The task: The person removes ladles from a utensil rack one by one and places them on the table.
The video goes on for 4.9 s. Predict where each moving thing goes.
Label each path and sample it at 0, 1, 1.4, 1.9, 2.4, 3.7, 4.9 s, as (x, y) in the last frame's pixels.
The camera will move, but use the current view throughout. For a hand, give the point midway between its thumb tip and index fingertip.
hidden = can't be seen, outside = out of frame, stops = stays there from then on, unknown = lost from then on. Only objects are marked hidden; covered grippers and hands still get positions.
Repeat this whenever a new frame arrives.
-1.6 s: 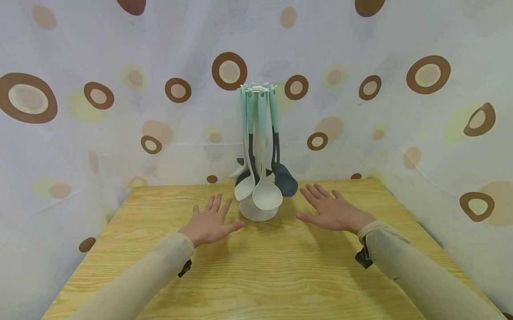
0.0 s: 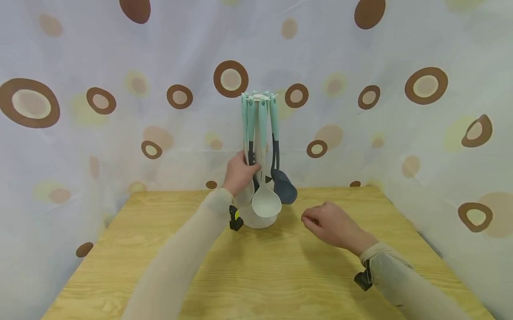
dark ladle with mint handle: (277, 149) (275, 149) (278, 151) (277, 156) (278, 157) (281, 155) (297, 159)
white ladle with mint handle: (245, 149) (243, 150) (246, 153) (243, 159) stops
left hand: (262, 160) (263, 169) (265, 175) (264, 178) (265, 171) stops
right hand: (307, 218) (311, 223) (309, 223) (305, 224) (303, 220) (286, 178) (300, 182)

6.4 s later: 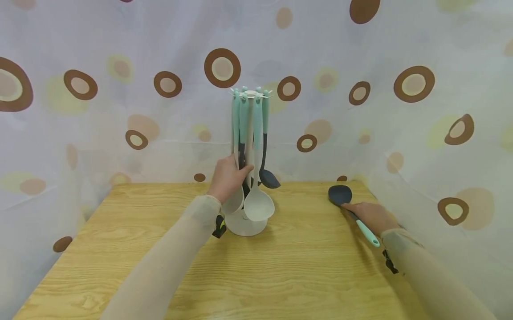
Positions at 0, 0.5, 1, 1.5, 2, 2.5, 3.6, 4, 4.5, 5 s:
dark ladle with mint handle: (353, 215) (351, 228) (353, 228) (360, 224) (359, 224) (359, 202) stops
white ladle with mint handle: (256, 160) (256, 160) (256, 160) (256, 160) (256, 160) (256, 160) (256, 161) (261, 159) (282, 174) (307, 200)
right hand: (352, 209) (348, 213) (349, 222) (353, 213) (352, 212) (313, 197) (261, 178) (265, 176) (283, 188) (307, 204)

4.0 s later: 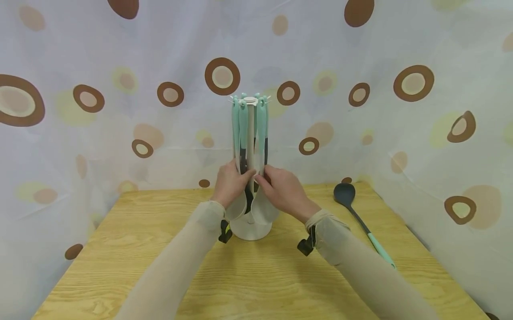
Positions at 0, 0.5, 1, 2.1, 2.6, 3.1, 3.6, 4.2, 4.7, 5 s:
white ladle with mint handle: (262, 163) (283, 177) (309, 203) (331, 211) (336, 214) (338, 223) (337, 227) (340, 236) stops
right hand: (266, 179) (285, 191) (309, 206) (333, 207) (335, 209) (334, 214) (331, 214) (311, 209) (301, 203) (297, 198)

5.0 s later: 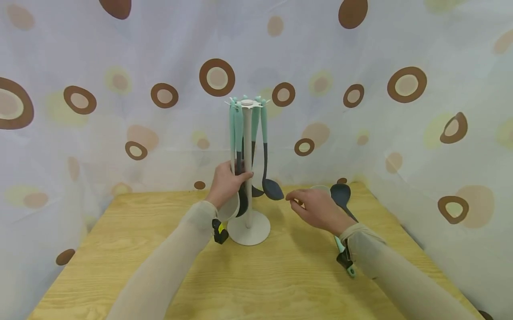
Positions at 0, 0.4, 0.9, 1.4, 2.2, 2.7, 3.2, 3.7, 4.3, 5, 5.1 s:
dark ladle with mint handle: (265, 151) (268, 157) (269, 160) (269, 161) (284, 157) (296, 195) (303, 214) (303, 213) (308, 223) (309, 233) (309, 233)
dark ladle with mint handle: (253, 148) (257, 152) (259, 155) stops
right hand: (293, 199) (288, 193) (279, 185) (274, 178) (282, 175) (296, 200) (305, 211) (306, 210) (308, 216) (310, 220) (310, 220)

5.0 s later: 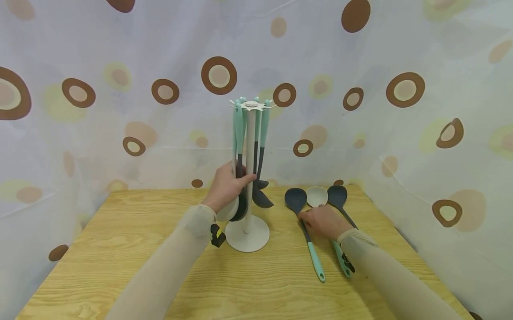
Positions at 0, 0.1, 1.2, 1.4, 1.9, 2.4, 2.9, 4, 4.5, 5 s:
dark ladle with mint handle: (261, 155) (261, 155) (261, 155) (261, 155) (262, 154) (268, 153) (284, 164) (282, 216) (280, 219) (283, 229)
right hand: (307, 220) (307, 221) (274, 188) (269, 181) (264, 176) (269, 175) (281, 182) (282, 213) (283, 216) (283, 219)

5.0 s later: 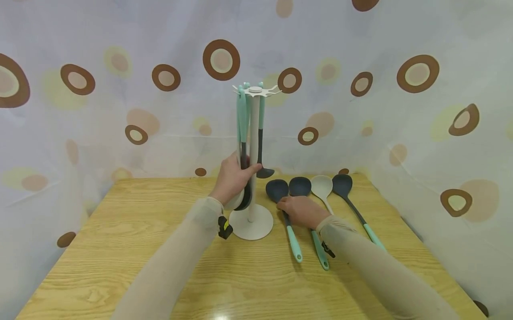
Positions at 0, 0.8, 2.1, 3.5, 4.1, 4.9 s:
white ladle with mint handle: (238, 149) (238, 149) (238, 149) (236, 151) (225, 144) (193, 177)
left hand: (262, 164) (262, 164) (260, 163) (248, 169) (236, 162) (205, 184)
right hand: (287, 209) (284, 211) (257, 155) (257, 171) stops

